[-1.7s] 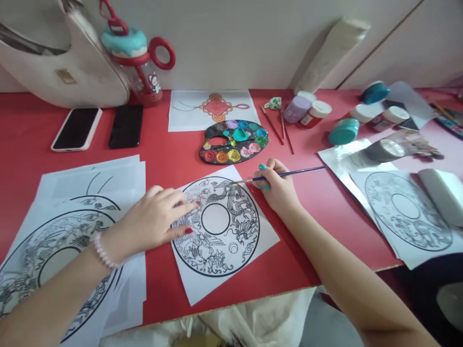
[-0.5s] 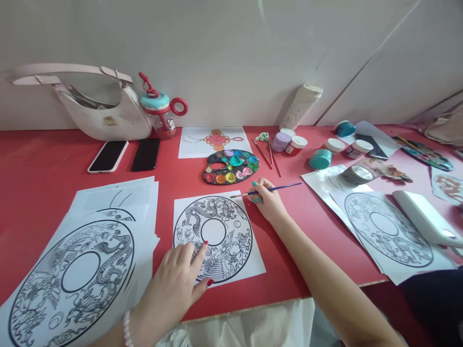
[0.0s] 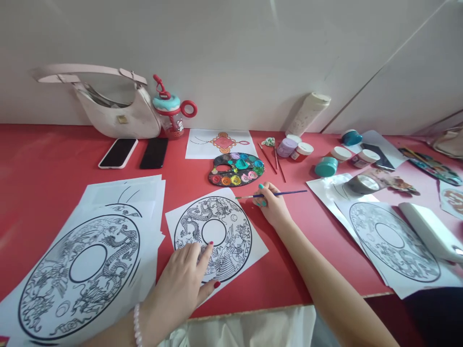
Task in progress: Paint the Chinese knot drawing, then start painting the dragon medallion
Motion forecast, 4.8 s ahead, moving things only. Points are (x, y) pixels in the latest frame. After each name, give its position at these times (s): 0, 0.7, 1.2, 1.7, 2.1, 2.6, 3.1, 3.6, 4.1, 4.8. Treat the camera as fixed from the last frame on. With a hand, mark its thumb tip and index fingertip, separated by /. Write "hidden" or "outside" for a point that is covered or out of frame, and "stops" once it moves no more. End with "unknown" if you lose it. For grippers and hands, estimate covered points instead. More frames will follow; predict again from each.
blue-handled paintbrush: (271, 195) (251, 210) (249, 215) (250, 223) (249, 223) (251, 225) stops
left hand: (213, 277)/(212, 246) (221, 269)/(220, 265) (218, 264)/(212, 264) (218, 263)/(210, 265) stops
right hand: (259, 185)/(267, 195) (226, 200)/(238, 214) (224, 208)/(234, 220) (221, 214)/(233, 224) (222, 213)/(233, 224) (223, 215)/(233, 225) (225, 214)/(233, 224) stops

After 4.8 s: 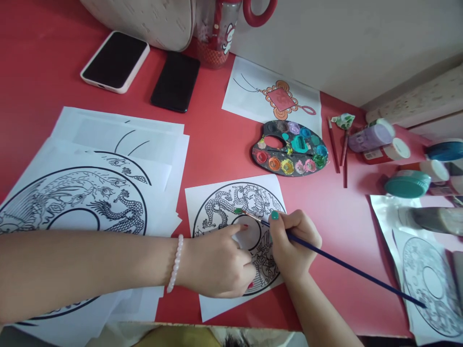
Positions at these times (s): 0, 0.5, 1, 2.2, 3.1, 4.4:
blue-handled paintbrush: (331, 257) (336, 259) (336, 261) (339, 261) (338, 261) (342, 264)

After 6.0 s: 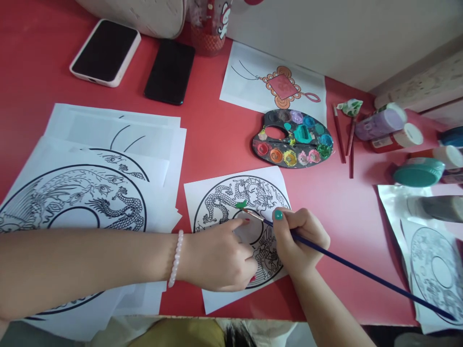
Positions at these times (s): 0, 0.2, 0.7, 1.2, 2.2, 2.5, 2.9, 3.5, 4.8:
blue-handled paintbrush: (347, 262) (351, 264) (347, 265) (347, 265) (343, 267) (346, 268) (345, 267) (331, 264) (336, 265)
right hand: (274, 215)/(289, 237) (276, 214)/(291, 237) (272, 216)/(288, 237) (271, 216)/(288, 237) (267, 217)/(284, 237) (269, 217)/(283, 235) (268, 217)/(283, 235) (262, 217)/(278, 234) (266, 212)/(279, 233)

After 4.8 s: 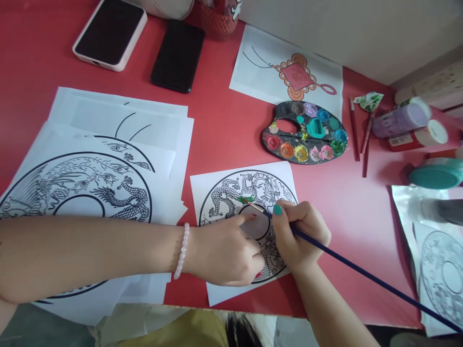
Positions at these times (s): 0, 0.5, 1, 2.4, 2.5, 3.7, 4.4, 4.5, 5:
blue-handled paintbrush: (352, 266) (356, 265) (330, 259) (336, 263) (338, 265) (346, 266) (352, 280) (353, 283) (354, 277)
left hand: (254, 264)/(242, 263) (255, 264)/(241, 263) (253, 262)/(241, 262) (252, 262)/(240, 263) (252, 261)/(240, 263) (254, 262)/(241, 264) (254, 269)/(247, 261) (254, 270)/(250, 259) (252, 265)/(259, 259)
right hand: (275, 209)/(288, 230) (277, 207)/(289, 227) (262, 212)/(280, 227) (268, 212)/(283, 231) (270, 211)/(284, 232) (273, 208)/(287, 230) (290, 214)/(301, 238) (292, 215)/(303, 241) (291, 212)/(300, 231)

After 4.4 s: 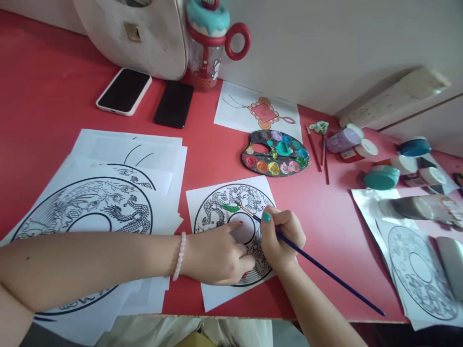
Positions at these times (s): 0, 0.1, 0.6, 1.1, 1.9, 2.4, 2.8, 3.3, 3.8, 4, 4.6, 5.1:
blue-handled paintbrush: (309, 258) (310, 260) (315, 259) (324, 236) (310, 219) (307, 217) (305, 219) (297, 221) (298, 222) (300, 222) (301, 223) (303, 225)
small dragon medallion sheet: (241, 229) (241, 229) (246, 228) (257, 227) stops
left hand: (244, 270)/(238, 264) (244, 272)/(241, 263) (243, 268)/(249, 263) (260, 260)/(248, 253) (231, 181)/(238, 181) stops
right hand: (264, 214)/(274, 233) (265, 214)/(275, 235) (266, 213)/(274, 229) (270, 203)/(273, 213) (272, 195)/(277, 209) (271, 196)/(279, 212) (268, 196)/(275, 210) (262, 198)/(272, 210) (262, 198)/(272, 211) (263, 198)/(274, 212) stops

